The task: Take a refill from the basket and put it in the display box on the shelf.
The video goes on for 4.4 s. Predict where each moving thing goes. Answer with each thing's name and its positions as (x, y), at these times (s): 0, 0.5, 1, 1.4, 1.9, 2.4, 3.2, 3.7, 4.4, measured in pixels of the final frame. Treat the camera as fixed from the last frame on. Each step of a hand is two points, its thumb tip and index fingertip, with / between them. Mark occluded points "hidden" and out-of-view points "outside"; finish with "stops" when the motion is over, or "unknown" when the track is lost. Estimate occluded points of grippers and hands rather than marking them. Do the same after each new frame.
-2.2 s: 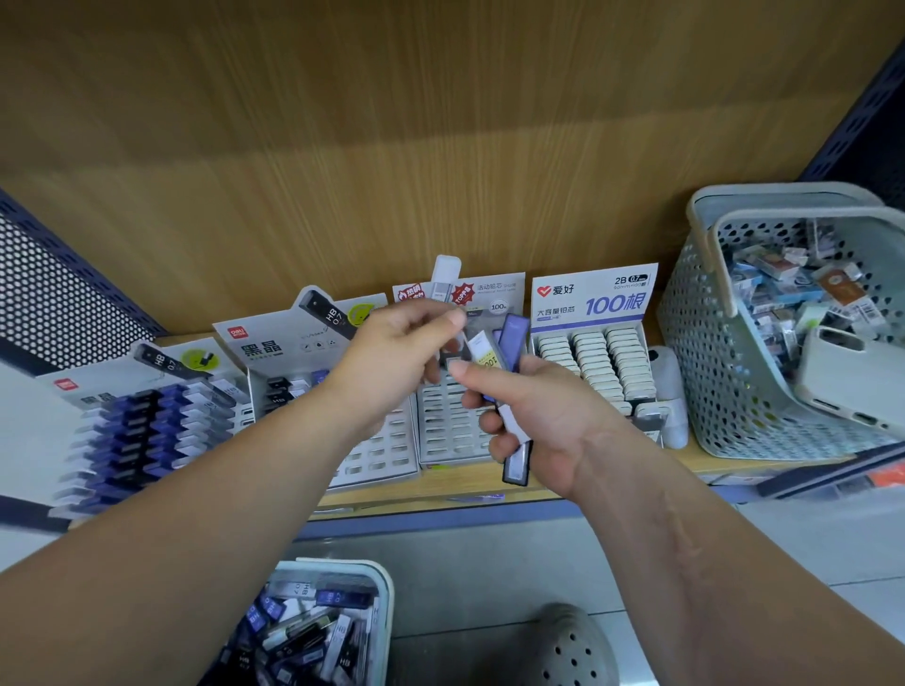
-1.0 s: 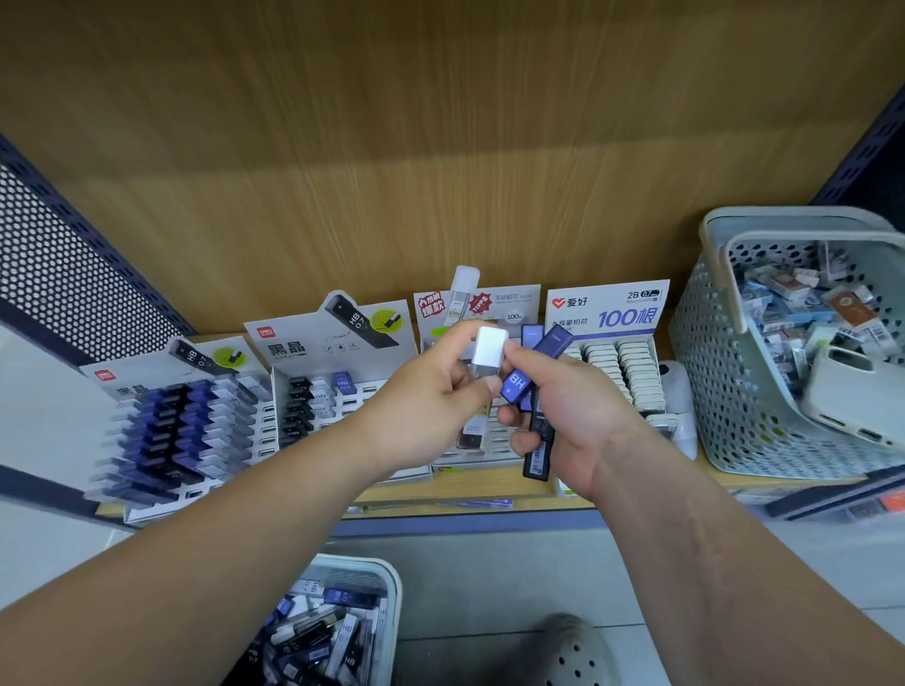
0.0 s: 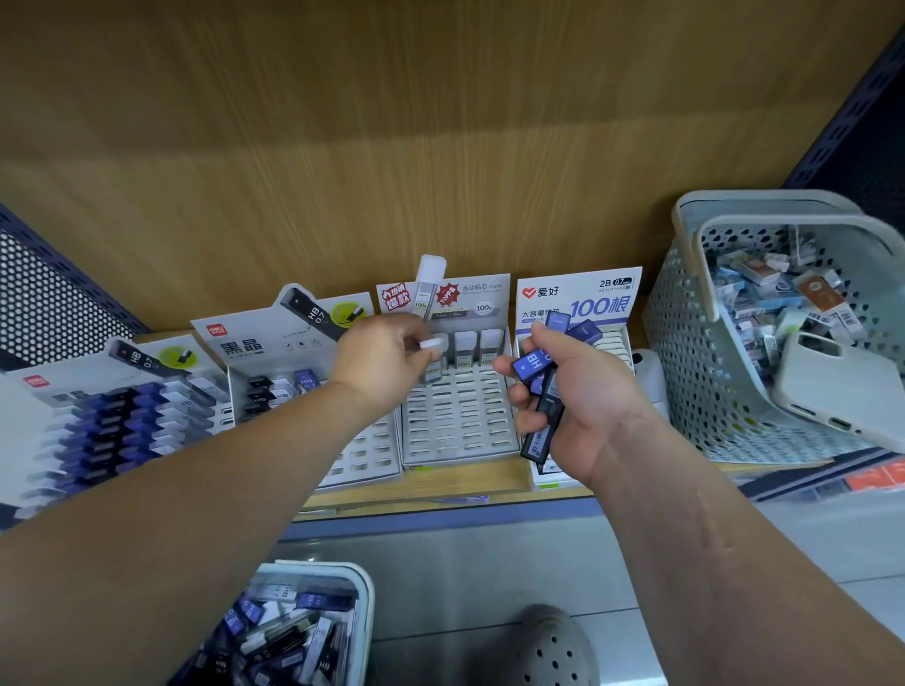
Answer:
blue refill case: (557, 351) (551, 352) (548, 352) (549, 351) (548, 348) (464, 381) (287, 394) (295, 383) (307, 392)
blue refill case: (553, 335) (549, 335) (546, 334) (546, 335) (544, 329) (458, 358) (371, 373) (412, 383) (412, 381)
black refill case: (542, 429) (537, 430) (535, 428) (534, 428) (530, 428) (469, 474) (397, 472) (427, 454) (426, 450)
left hand: (436, 345)/(429, 348) (448, 345)/(445, 349) (431, 339)/(425, 342) (416, 339)/(410, 343) (435, 354)/(425, 352) (438, 406)/(439, 414) (243, 392)/(238, 376) (280, 374)/(291, 368) (297, 379)/(309, 384)
right hand: (526, 332)/(519, 350) (522, 333)/(515, 351) (518, 332)/(514, 353) (519, 333)/(512, 351) (514, 325)/(507, 348) (429, 363)/(431, 390) (330, 381)/(341, 396) (389, 352)/(386, 389) (396, 348)/(383, 388)

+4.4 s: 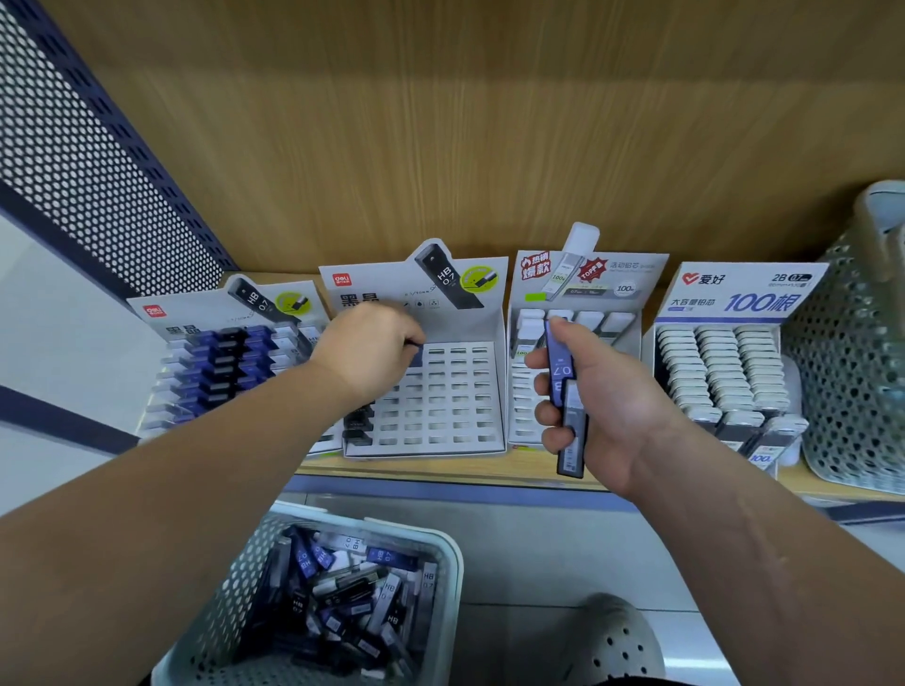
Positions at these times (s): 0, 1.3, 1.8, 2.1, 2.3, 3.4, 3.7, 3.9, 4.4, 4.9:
blue refill case: (561, 362) (433, 431) (412, 352) (413, 358) (413, 359) hidden hidden hidden hidden hidden
black refill case: (573, 438) (536, 467) (561, 457) (563, 450) (564, 452) (531, 373) (495, 363) (485, 367) (439, 350) (436, 338)
left hand: (409, 341)/(418, 346) (438, 433)/(453, 389) (402, 341)/(409, 329) (408, 351)/(417, 343) (407, 353)/(416, 345) (516, 421)/(507, 405) (464, 384)/(480, 394) (460, 386)/(473, 394) (436, 340)/(448, 328) (436, 326)/(441, 323)
right hand: (547, 324)/(527, 365) (443, 403)/(454, 402) (493, 360)/(493, 378) (498, 352)/(496, 374) (499, 352)/(496, 375) (531, 319)/(514, 297) (509, 327)/(505, 325) (504, 337)/(522, 327) (517, 369)/(518, 351) (501, 414)/(508, 391)

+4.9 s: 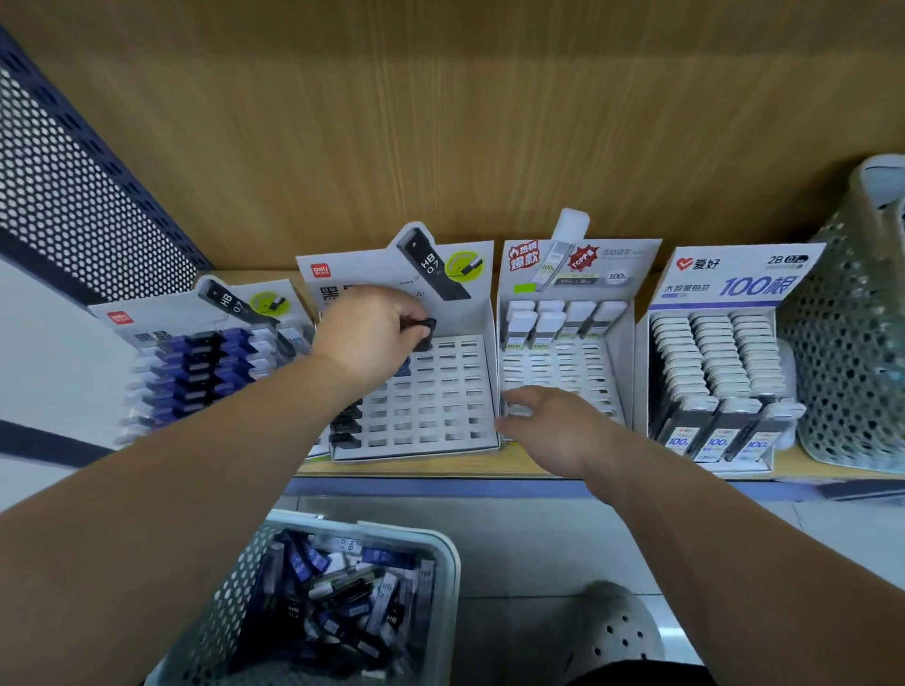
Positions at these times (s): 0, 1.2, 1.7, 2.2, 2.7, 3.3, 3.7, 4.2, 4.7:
left hand: (423, 322)/(427, 318) (420, 332)/(413, 335) (308, 390)/(313, 356) (159, 568)/(154, 576) (177, 612)/(184, 600) (173, 620)/(176, 612) stops
right hand: (493, 411)/(500, 386) (515, 433)/(524, 395) (457, 434)/(464, 421) (306, 635)/(334, 585) (279, 606)/(320, 530) (246, 596)/(309, 537) (251, 587)/(290, 545) (247, 591)/(274, 554) (242, 603)/(265, 563)

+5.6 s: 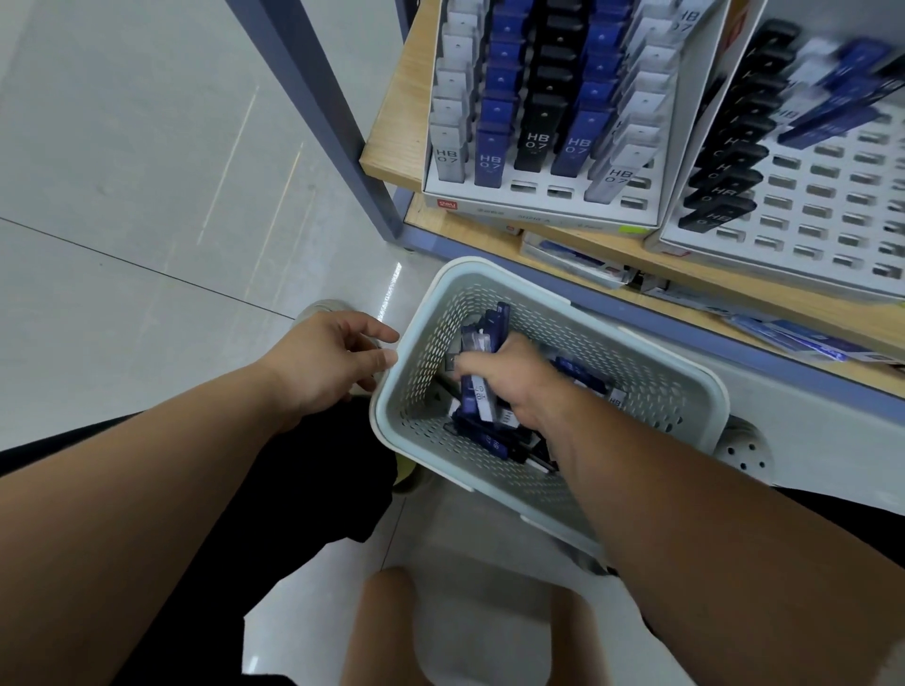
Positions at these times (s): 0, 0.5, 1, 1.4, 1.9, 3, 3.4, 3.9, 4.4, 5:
small pale green basket of refills: (544, 407) (544, 407) (544, 407) (544, 407) (547, 418) (545, 418) (544, 418) (543, 420) (543, 437) (525, 447)
bunch of blue and black refill cases: (486, 376) (525, 392) (520, 417) (496, 411) (485, 422) (490, 434) (487, 433) (490, 433) (495, 441) (544, 416)
left hand: (393, 353)/(397, 343) (395, 352)/(396, 346) (394, 353)/(396, 345) (392, 357)/(397, 352) (398, 352)/(402, 380) (399, 348)/(401, 373) (399, 347)/(396, 379) (400, 349)/(399, 379) (407, 352)/(405, 380) (476, 337)/(458, 359)
right hand: (455, 376)/(459, 369) (491, 390)/(499, 376) (490, 423)/(499, 395) (472, 432)/(490, 373) (474, 451)/(481, 387) (482, 464)/(479, 423) (478, 465)/(477, 428) (476, 467)/(481, 415) (468, 464)/(469, 418) (498, 431)/(494, 371)

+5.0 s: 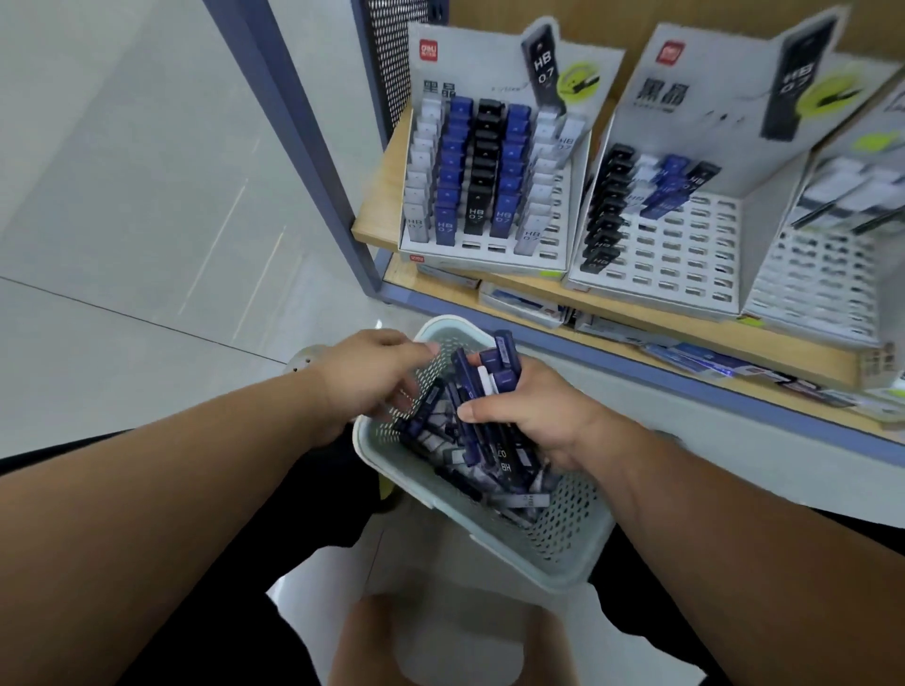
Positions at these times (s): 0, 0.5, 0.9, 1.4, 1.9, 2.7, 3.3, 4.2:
bunch of blue and black refill cases: (495, 410) (630, 345) (811, 298) (884, 246) outside outside outside outside
blue refill case: hidden (570, 369) (674, 287) (746, 178) (749, 213) (686, 204) hidden hidden
black refill case: hidden hidden (729, 314) (801, 245) (859, 251) (894, 270) (884, 261) (790, 174)
left hand: (440, 346)/(427, 369) (589, 313)/(567, 344) (664, 247)/(672, 264) (709, 194)/(697, 169) (730, 195)/(756, 181) (664, 194)/(658, 202) (902, 198)/(862, 226) (755, 212)/(781, 186)
right hand: (460, 422)/(456, 378) (567, 361)/(566, 272) (719, 285)/(724, 225) (795, 204)/(811, 175) (877, 204)/(862, 193) outside outside (882, 210)/(894, 208)

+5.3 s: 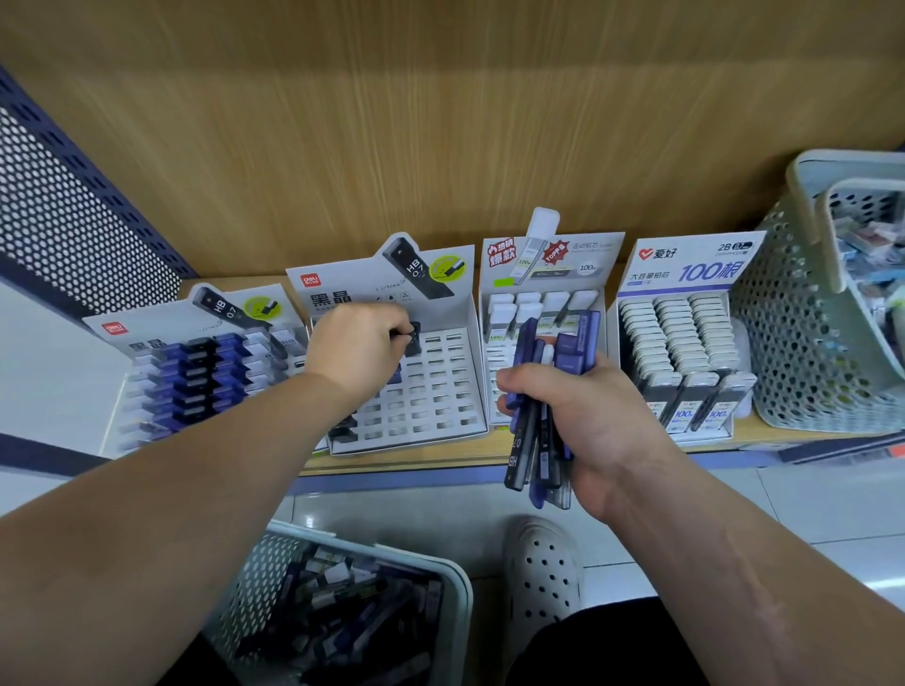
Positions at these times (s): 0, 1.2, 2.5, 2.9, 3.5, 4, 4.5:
bunch of blue and black refill cases: (549, 409) (455, 433) (513, 400) (533, 398) (544, 400) (534, 397) (527, 389)
blue refill case: (523, 354) (389, 378) (376, 413) (390, 375) (393, 377) hidden hidden
black refill case: hidden (424, 464) (467, 408) (491, 405) (500, 405) (487, 382) (466, 355)
left hand: (398, 334)/(402, 337) (393, 350)/(393, 348) (364, 382)/(362, 381) (375, 372)/(392, 362) (405, 374)/(414, 358) (484, 388)/(481, 407) (438, 367)/(441, 373)
right hand: (491, 372)/(514, 359) (386, 403)/(381, 387) (454, 351)/(458, 353) (482, 353)/(487, 357) (496, 350)/(502, 354) (490, 335)/(501, 344) (490, 326)/(494, 328)

